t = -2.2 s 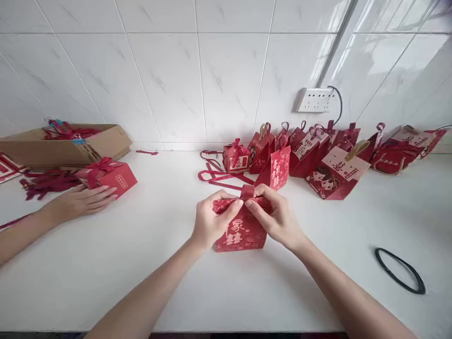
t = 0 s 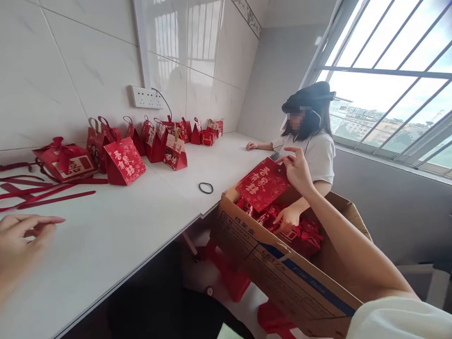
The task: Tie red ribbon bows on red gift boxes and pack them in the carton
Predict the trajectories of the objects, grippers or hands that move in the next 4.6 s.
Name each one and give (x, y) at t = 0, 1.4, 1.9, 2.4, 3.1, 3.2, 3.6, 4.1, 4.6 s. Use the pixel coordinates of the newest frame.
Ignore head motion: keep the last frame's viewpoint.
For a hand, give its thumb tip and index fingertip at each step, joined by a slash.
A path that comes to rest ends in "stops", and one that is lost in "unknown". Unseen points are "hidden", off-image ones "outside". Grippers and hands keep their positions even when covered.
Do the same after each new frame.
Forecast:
red floral triangular gift box: (262, 184) (290, 239) hidden hidden hidden hidden hidden hidden hidden
red gift box with ribbon bow: outside outside outside outside hidden outside (85, 205) (96, 219) (103, 210)
right hand: (282, 160)/(280, 151) (291, 237)/(292, 237) unknown

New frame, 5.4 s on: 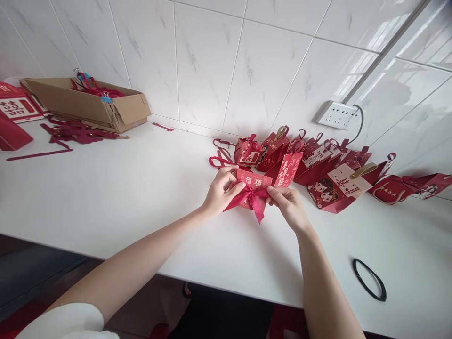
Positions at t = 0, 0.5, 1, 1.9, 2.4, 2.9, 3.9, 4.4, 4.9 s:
red gift box with ribbon bow: (251, 189) (252, 189) (251, 190) (250, 190) (249, 190) (244, 187) (235, 185) (244, 227) (243, 233)
left hand: (245, 183)/(237, 189) (240, 184)/(236, 191) (239, 182)/(234, 190) (236, 180)/(234, 189) (235, 179)/(232, 187) (249, 190)/(239, 169) (242, 173)/(232, 170) (253, 231)/(242, 195) (261, 236)/(248, 207)
right hand: (267, 187)/(268, 204) (272, 180)/(270, 199) (273, 181)/(276, 199) (273, 185)/(274, 202) (259, 196)/(253, 193) (255, 195)/(257, 195) (257, 186)/(251, 192) (262, 273)/(259, 302) (255, 281)/(243, 319)

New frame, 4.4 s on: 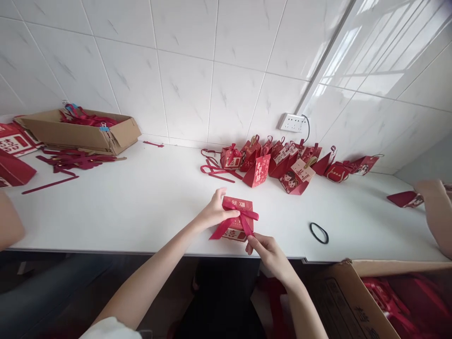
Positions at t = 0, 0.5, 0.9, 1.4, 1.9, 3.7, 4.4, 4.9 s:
red gift box with ribbon bow: (237, 218) (238, 221) (239, 220) (238, 220) (239, 220) outside outside hidden
left hand: (240, 212)/(231, 192) (246, 215)/(235, 200) (244, 214)/(235, 201) (230, 197)/(227, 196) (232, 204)/(226, 213) (297, 212)/(296, 211) (298, 215)/(295, 216) (280, 216)/(286, 216)
right hand: (248, 234)/(249, 254) (244, 238)/(240, 263) (243, 243)/(239, 267) (261, 208)/(264, 233) (256, 215)/(261, 235) outside outside (334, 221)/(341, 234)

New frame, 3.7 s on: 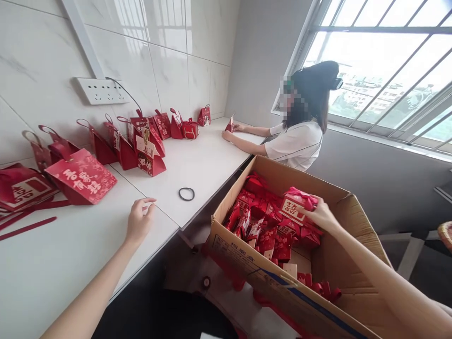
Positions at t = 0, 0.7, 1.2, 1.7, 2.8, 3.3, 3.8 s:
red gift box with ribbon bow: (297, 206) (265, 192) hidden hidden hidden hidden hidden
red cartoon couple gift box with gold handle: (150, 154) (150, 154) (150, 154) (150, 154) (61, 244) (61, 229) (40, 256)
left hand: (153, 204)/(156, 202) (157, 205)/(160, 206) (138, 223)/(145, 217) outside outside outside outside/(15, 256)
right hand: (299, 208)/(308, 199) (263, 195)/(267, 198) (170, 196)/(183, 201) (125, 164)/(144, 155) (25, 221)/(5, 240) (23, 217)/(28, 220) outside

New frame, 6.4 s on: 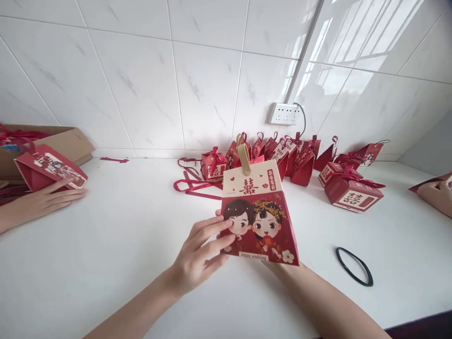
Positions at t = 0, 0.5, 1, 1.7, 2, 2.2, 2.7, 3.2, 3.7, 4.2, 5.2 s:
red cartoon couple gift box with gold handle: (257, 215) (222, 202) (213, 209) (212, 215) (211, 210) (213, 206) (235, 201) (227, 230) (280, 335) outside (305, 301)
left hand: (226, 250)/(235, 238) (212, 232)/(213, 215) (217, 231)/(202, 208) (219, 236)/(203, 206) (196, 215)/(185, 200) (197, 211)/(192, 203) (214, 233)/(212, 212) (213, 217)/(211, 196) (286, 237)/(275, 236) (290, 252)/(270, 258) (306, 298)/(294, 214)

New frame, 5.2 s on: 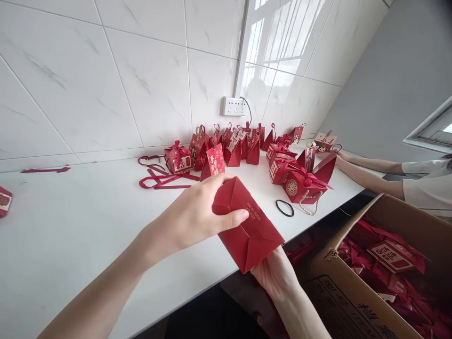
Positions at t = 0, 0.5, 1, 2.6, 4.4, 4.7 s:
red cartoon couple gift box with gold handle: (246, 223) (248, 218) (257, 219) (320, 245) (303, 246) (434, 221)
left hand: (241, 216)/(235, 177) (244, 202)/(235, 169) (267, 245)/(244, 165) (300, 262)/(294, 191) unknown
right hand: (260, 223)/(245, 218) (261, 222)/(250, 212) (264, 224)/(255, 210) unknown

